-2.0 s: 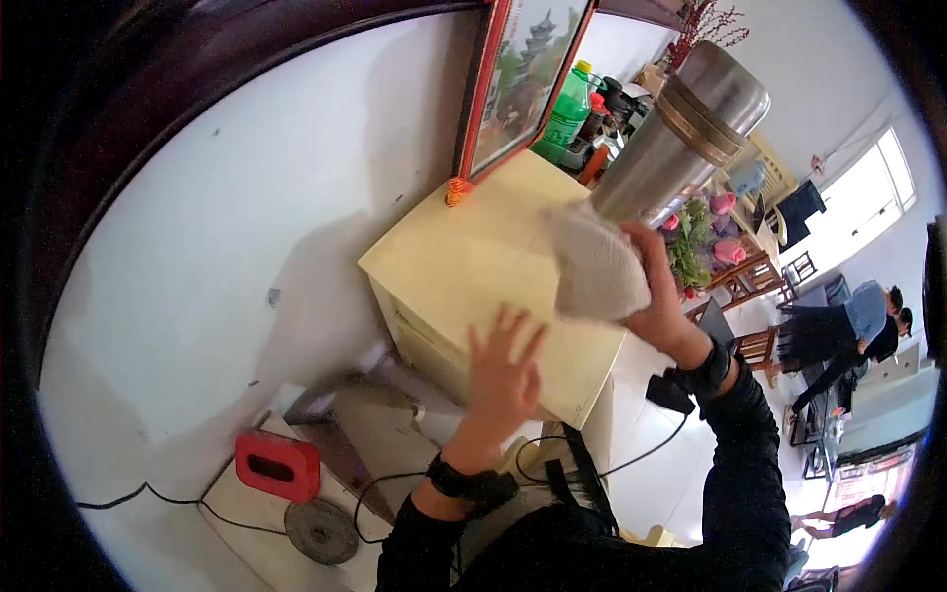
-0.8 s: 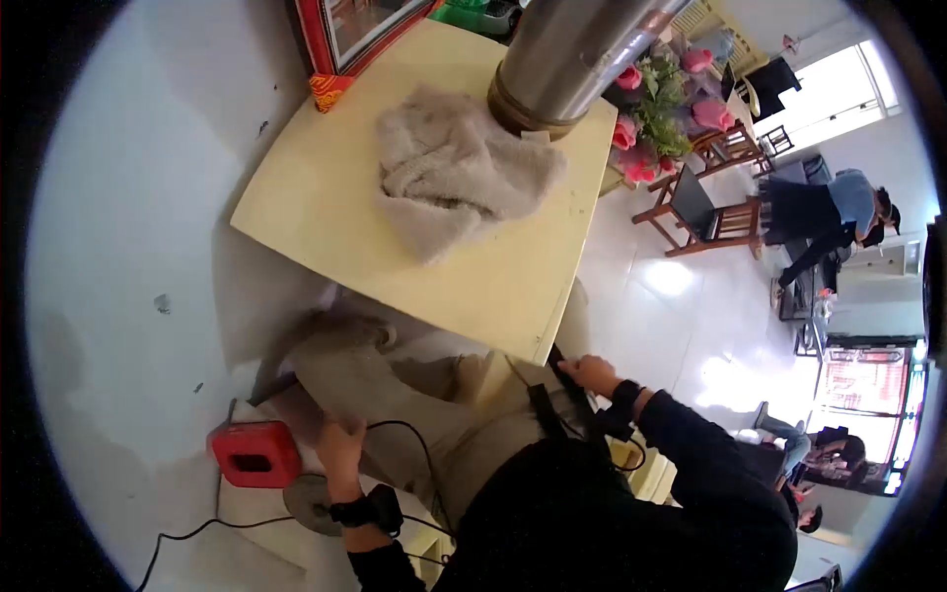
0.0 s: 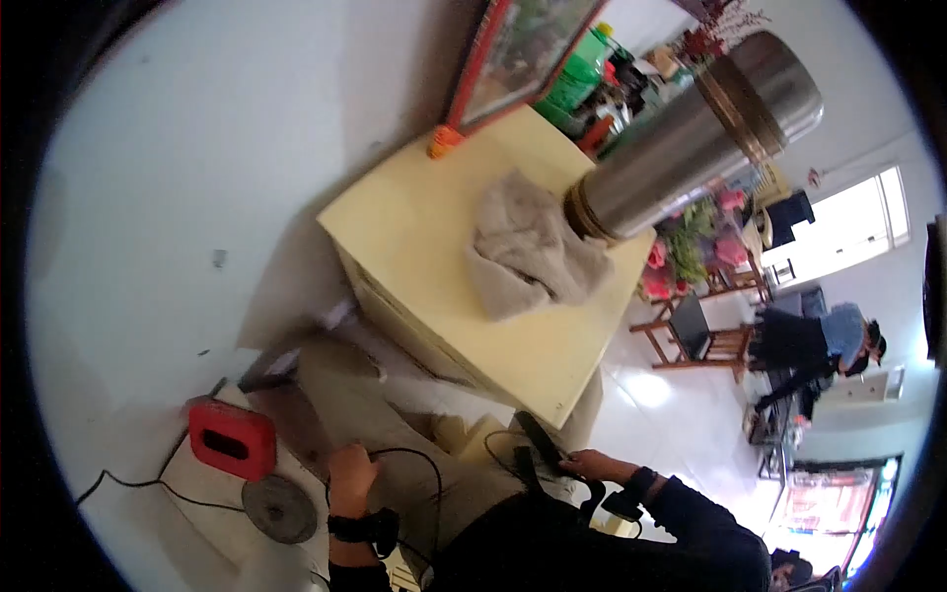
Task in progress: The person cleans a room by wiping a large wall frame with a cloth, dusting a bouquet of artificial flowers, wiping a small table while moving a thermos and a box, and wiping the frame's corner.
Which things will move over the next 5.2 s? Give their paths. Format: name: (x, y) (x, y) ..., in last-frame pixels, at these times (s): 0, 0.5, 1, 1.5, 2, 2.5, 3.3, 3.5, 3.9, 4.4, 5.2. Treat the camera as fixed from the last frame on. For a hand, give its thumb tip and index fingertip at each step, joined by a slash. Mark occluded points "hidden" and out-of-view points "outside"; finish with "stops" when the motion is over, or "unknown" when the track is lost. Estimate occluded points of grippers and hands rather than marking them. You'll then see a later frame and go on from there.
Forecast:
beige cleaning cloth: (533, 249) (533, 249) (523, 328) (505, 218) (538, 296) (462, 273) (550, 156) (610, 198) (606, 313) (606, 206) (598, 212)
steel thermos with gold bands: (692, 141) (692, 141) (692, 141) (692, 141) (692, 141) (695, 136) (778, 254) (796, 298) (807, 336) (802, 331) (818, 323)
left hand: (382, 460)/(358, 451) (404, 396)/(386, 351) (459, 333)/(459, 295) (445, 339)/(452, 298) (541, 376)/(566, 337) (467, 341)/(493, 302) (587, 188)/(578, 174) (628, 218)/(626, 205) (596, 346)/(619, 328) (621, 229)/(620, 217) (645, 257)/(630, 243)
right hand: (563, 463)/(571, 465) (614, 334)/(618, 272) (528, 390)/(530, 326) (486, 278)/(484, 217) (647, 267)/(694, 223) (651, 191)/(704, 170) (728, 297)/(737, 267) (769, 343)/(769, 306) (775, 359)/(795, 342) (768, 353)/(790, 341) (791, 338)/(786, 318)

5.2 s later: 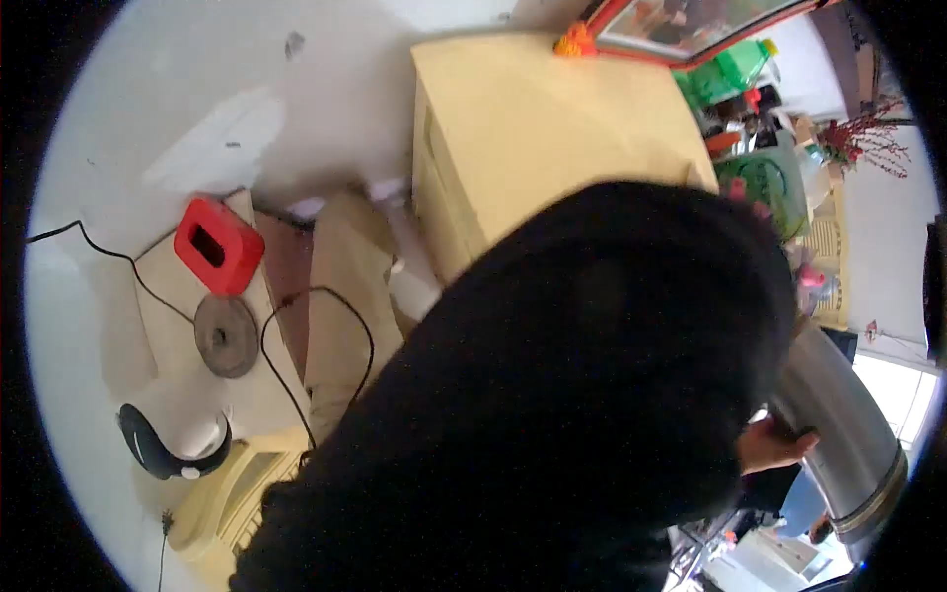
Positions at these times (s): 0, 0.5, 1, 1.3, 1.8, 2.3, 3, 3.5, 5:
beige cleaning cloth: (702, 209) (690, 205) (599, 197) (565, 185) (576, 185) (585, 193) (572, 179) (571, 192) (515, 92)
steel thermos with gold bands: (840, 437) (813, 416) (836, 348) (847, 275) (840, 237) (838, 200) (840, 233) (840, 140) (818, 168)
left hand: (718, 270)/(709, 251) (719, 234)/(690, 198) (537, 269)/(590, 233) (498, 262)/(550, 225) (506, 259)/(555, 221) (516, 249)/(564, 223) (512, 251)/(558, 218) (507, 256)/(556, 223) (464, 152)/(513, 121)
right hand: (811, 436)/(812, 415) (794, 428)/(802, 424) (772, 338)/(803, 346) (768, 276)/(809, 292) (766, 253)/(806, 261) (788, 231)/(824, 237) (764, 249)/(797, 242) (764, 167)/(806, 170) (763, 176)/(810, 179)

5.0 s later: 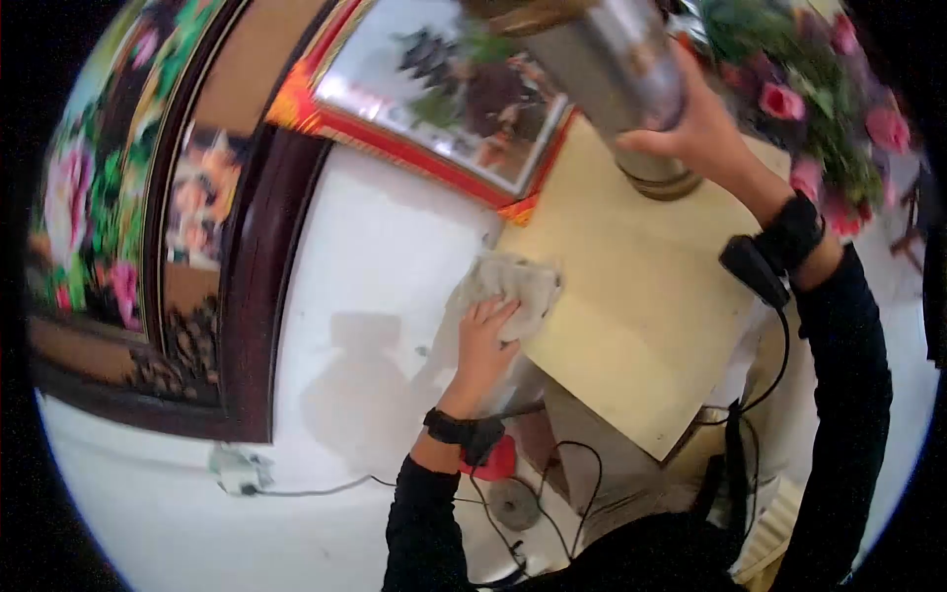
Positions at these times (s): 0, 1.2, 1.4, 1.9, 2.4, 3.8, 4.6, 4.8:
beige cleaning cloth: (506, 293) (363, 423) (250, 436) (198, 396) (216, 264) (201, 291) (210, 351) (217, 392)
steel thermos with gold bands: (607, 59) (468, 25) stops
left hand: (516, 346)/(520, 308) (382, 454)/(356, 435) (286, 463)/(257, 454) (232, 397)/(218, 391) (248, 280)/(242, 269) (280, 289)/(224, 275) (274, 363)/(233, 352) (273, 395)/(230, 394)
right hand: (627, 137)/(655, 34) (386, 434)/(332, 396) (270, 459)/(224, 454) (228, 390)/(207, 392) (262, 248)/(230, 248) (255, 294)/(212, 297) (256, 366)/(222, 371) (257, 403)/(228, 411)

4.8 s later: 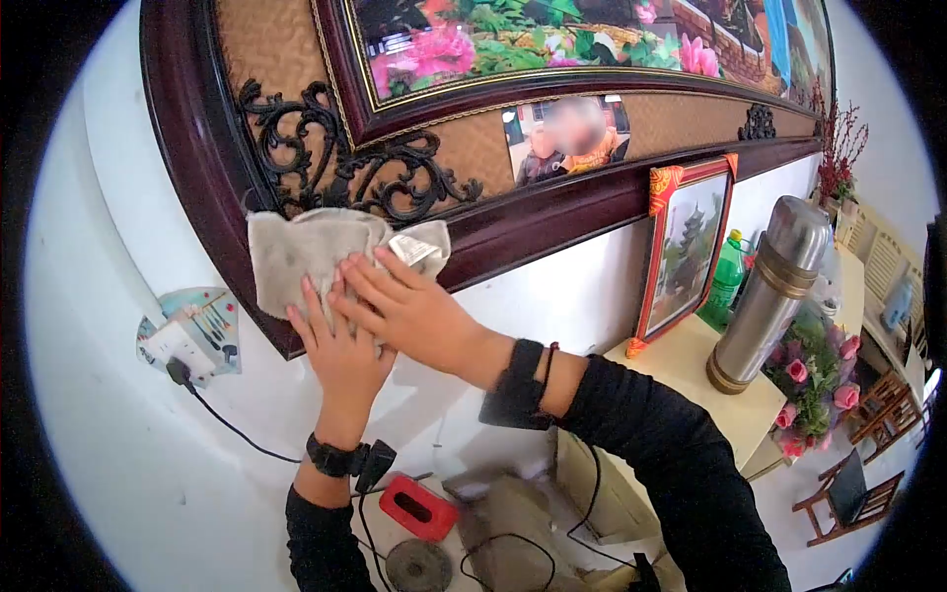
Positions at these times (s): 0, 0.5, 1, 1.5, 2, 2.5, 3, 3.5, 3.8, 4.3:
beige cleaning cloth: (333, 255) (428, 215) (606, 182) (478, 217) (340, 267) outside outside outside outside (338, 138)
left hand: (386, 324)/(359, 277) (461, 300)/(462, 242) (598, 263)/(626, 216) (489, 304)/(494, 252) (378, 332)/(361, 299) (344, 24)/outside (353, 73)/(346, 5) (299, 57)/outside (309, 62)/(310, 4) (358, 218)/(361, 159)
right hand: (382, 318)/(341, 291) (473, 281)/(445, 248) (621, 249)/(618, 209) (513, 285)/(492, 246) (379, 324)/(350, 295) outside (384, 38)/(358, 6) outside (359, 11)/outside (396, 154)/(385, 147)

